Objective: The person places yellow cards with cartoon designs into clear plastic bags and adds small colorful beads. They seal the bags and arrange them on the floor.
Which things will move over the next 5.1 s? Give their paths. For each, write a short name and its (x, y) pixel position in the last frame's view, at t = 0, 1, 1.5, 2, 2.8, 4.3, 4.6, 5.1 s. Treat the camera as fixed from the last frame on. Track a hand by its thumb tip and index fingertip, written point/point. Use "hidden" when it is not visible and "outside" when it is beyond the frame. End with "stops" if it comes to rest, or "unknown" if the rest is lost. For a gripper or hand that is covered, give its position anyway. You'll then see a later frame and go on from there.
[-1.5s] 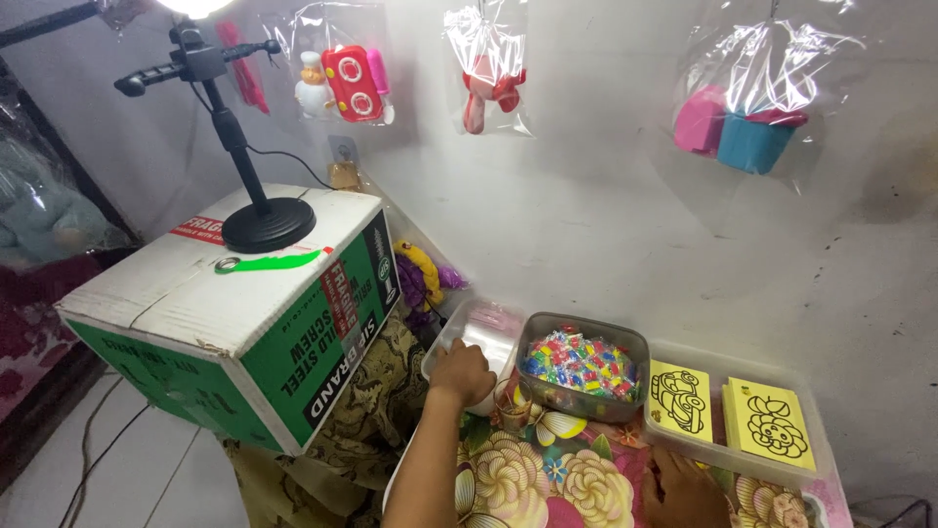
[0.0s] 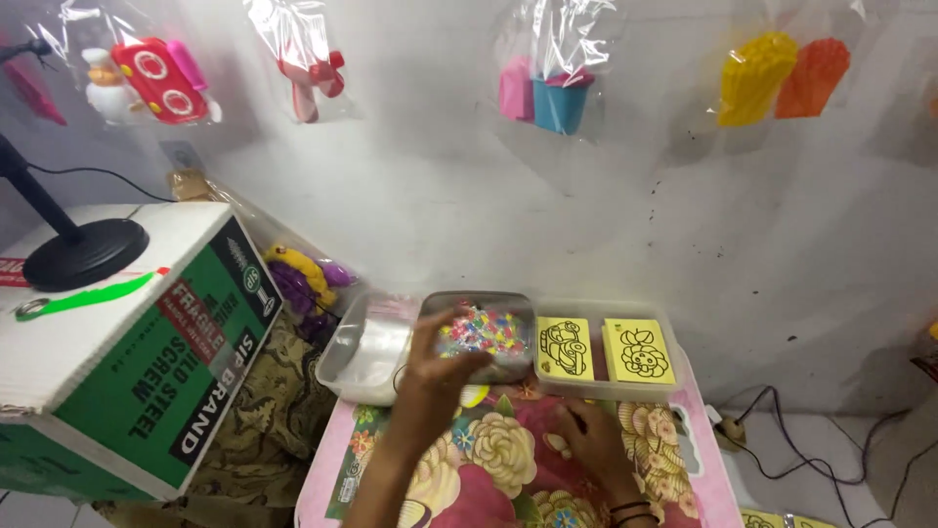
clear plastic bag: (476, 356) (535, 410) (536, 403) (541, 411) (535, 406) (531, 401) (533, 407) (534, 411)
yellow card with car drawing: (564, 348) (564, 348) (564, 348) (564, 348) (564, 348) (615, 373) (608, 382) (599, 389)
left hand: (484, 359)/(491, 359) (513, 433)/(490, 393) (495, 418)/(501, 391) (510, 408)/(508, 419) (490, 400)/(496, 401) (494, 400)/(498, 401) (499, 402)/(504, 407) (501, 404)/(505, 407)
right hand: (559, 413)/(554, 412) (581, 400)/(579, 389) (585, 397)/(584, 386) (582, 399)/(576, 399) (570, 351)/(589, 357) (616, 396)/(644, 369) (618, 402)/(632, 386) (610, 412)/(626, 389)

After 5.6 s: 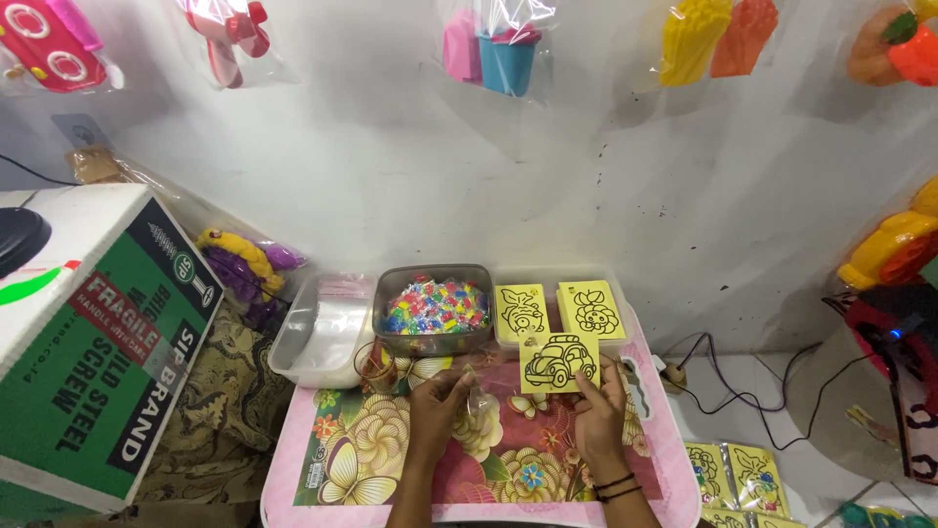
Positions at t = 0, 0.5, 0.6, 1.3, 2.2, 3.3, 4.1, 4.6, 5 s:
clear plastic bag: (501, 381) (511, 381) (521, 379) (524, 385) (518, 388) (504, 380) (495, 377) (488, 385) (482, 393)
yellow card with car drawing: (560, 362) (549, 368) (545, 370) (514, 386) (502, 389) (487, 383) (484, 382) (472, 390) (464, 400)
left hand: (470, 379)/(475, 382) (481, 388)/(483, 389) (486, 394)/(486, 391) (488, 399)/(493, 394) (487, 397)/(487, 389) (476, 388)/(478, 379) (465, 405)/(461, 376) (463, 404)/(460, 375) (462, 404)/(464, 387)
right hand: (577, 377)/(585, 355) (576, 374)/(575, 356) (571, 375)/(570, 358) (548, 383)/(549, 378) (540, 396)/(537, 400) (593, 372)/(580, 374) (421, 385)/(407, 376) (397, 373)/(388, 373) (387, 365)/(381, 362)

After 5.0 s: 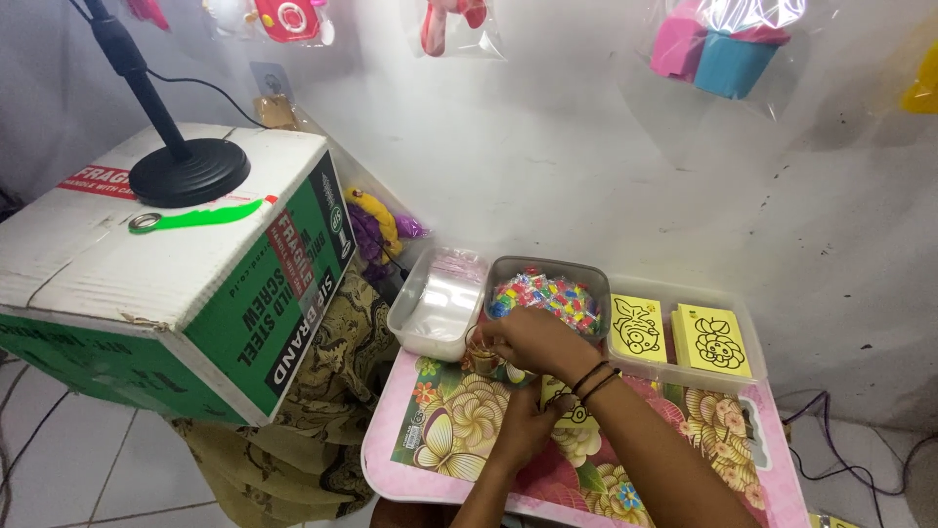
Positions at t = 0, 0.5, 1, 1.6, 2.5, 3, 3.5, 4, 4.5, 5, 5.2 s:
clear plastic bag: (586, 397) (579, 404) (585, 406) (599, 398) (598, 388) (594, 387) (597, 391) (605, 398) (618, 409) (628, 419) (627, 419)
yellow card with car drawing: (572, 400) (573, 403) (578, 404) (581, 397) (577, 388) (576, 388) (578, 389) (583, 396) (602, 406) (612, 415) (611, 416)
small thin wooden stick: hidden hidden (504, 329) (693, 353) (675, 397) (676, 397) hidden hidden hidden hidden hidden
left hand: (567, 403)/(568, 387) (566, 404)/(569, 392) (568, 403)/(569, 392) (568, 398)/(570, 391) (569, 397)/(561, 383) (566, 395)/(561, 379) (567, 395)/(563, 381) (574, 396)/(572, 387) (587, 406)/(582, 393) (609, 418)/(594, 402) (607, 421)/(592, 404)
right hand: (500, 348)/(492, 343) (497, 336)/(498, 335) (512, 329)/(515, 327) (697, 357)/(708, 362) (677, 408)/(678, 402) (689, 403)/(688, 396) (668, 406)/(669, 405) (671, 407)/(666, 397) (660, 422)/(644, 407) (645, 429)/(634, 417) (646, 432)/(632, 421)

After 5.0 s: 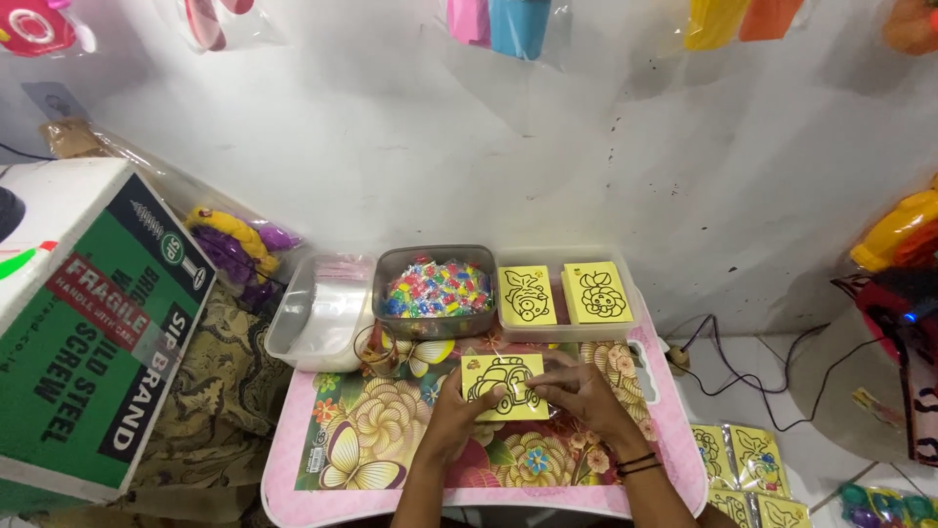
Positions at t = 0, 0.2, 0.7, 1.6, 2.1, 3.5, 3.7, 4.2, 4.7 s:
clear plastic bag: (519, 387) (518, 388) (516, 381) (514, 382) (486, 375) (477, 376) (476, 375) (480, 376) (482, 381)
yellow card with car drawing: (504, 387) (503, 388) (500, 381) (499, 381) (469, 376) stops
small packet of colorful beads: hidden hidden hidden hidden hidden (445, 275) (515, 282) (548, 367) (495, 364)
left hand: (500, 391)/(491, 377) (500, 394)/(489, 380) (496, 389)/(488, 374) (496, 388)/(488, 374) (467, 383)/(459, 364) stops
right hand: (531, 394)/(525, 384) (532, 397)/(524, 388) (542, 387)/(536, 376) (554, 383)/(535, 351) (601, 348)/(587, 352) (459, 290)/(455, 289) (529, 289)/(528, 287) (568, 366)/(564, 357) (518, 363)/(517, 354)

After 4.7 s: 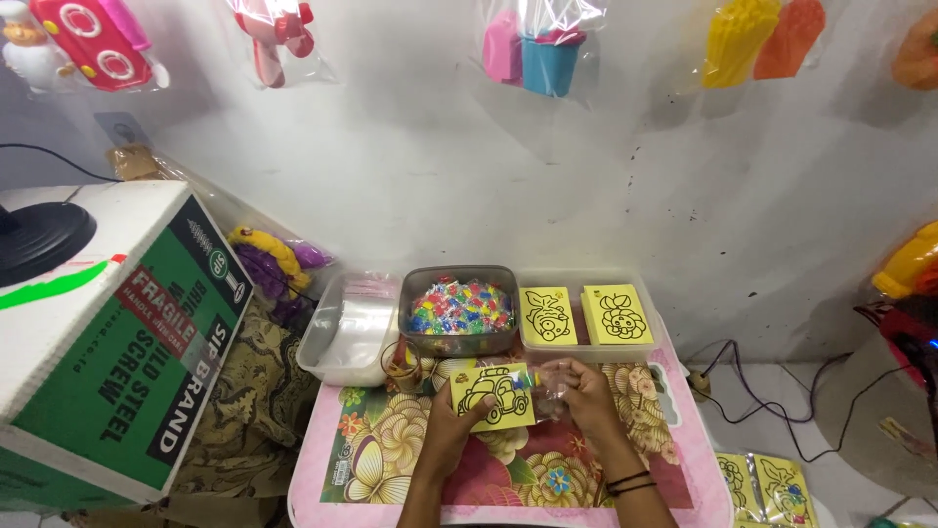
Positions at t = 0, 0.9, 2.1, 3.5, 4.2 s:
clear plastic bag: (509, 396) (518, 409) (525, 415) (528, 421) (496, 372)
yellow card with car drawing: (492, 397) (502, 409) (512, 415) (516, 421) (492, 380)
small packet of colorful beads: (520, 380) (515, 389) (503, 394) (504, 398) (467, 386)
left hand: (492, 404)/(485, 385) (498, 416)/(492, 390) (496, 406)/(499, 412) (504, 410)/(506, 417) (482, 394)/(469, 382)
right hand: (544, 379)/(543, 370) (529, 389)/(532, 381) (528, 397)/(522, 399) (522, 407)/(529, 410) (551, 381)/(523, 382)

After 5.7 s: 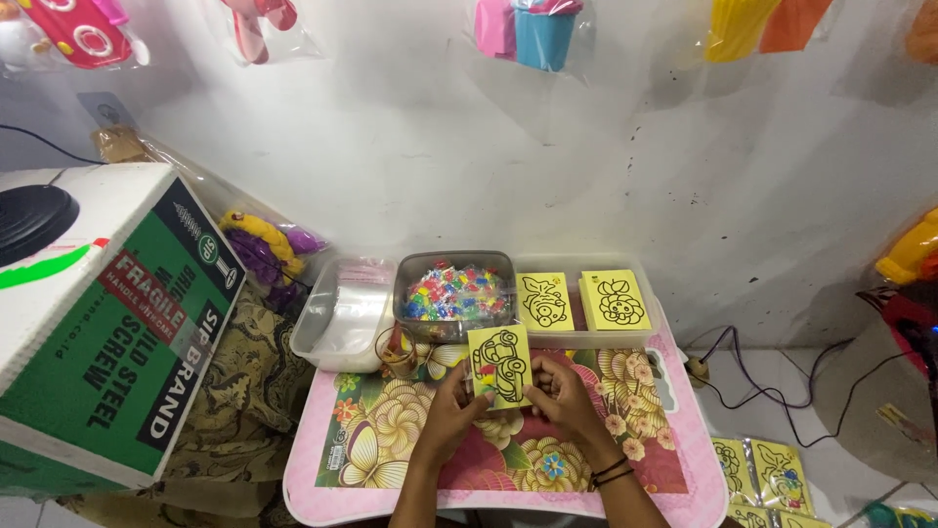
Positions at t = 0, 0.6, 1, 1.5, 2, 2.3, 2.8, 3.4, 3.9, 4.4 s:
left hand: (491, 398)/(484, 359) (494, 392)/(488, 362) (497, 393)/(488, 364) (494, 386)/(485, 360) (494, 386)/(486, 359) (488, 380)/(488, 355) (491, 383)/(490, 360) (494, 399)/(483, 359) (500, 392)/(485, 361) (502, 381)/(483, 361)
right hand: (524, 394)/(521, 381) (524, 387)/(528, 394) (522, 388)/(525, 393) (560, 364)/(552, 367) (542, 359)/(532, 363) (527, 377)/(527, 376) (525, 380)/(525, 381) (519, 389)/(520, 385) (516, 396)/(512, 384) (517, 409)/(511, 359)

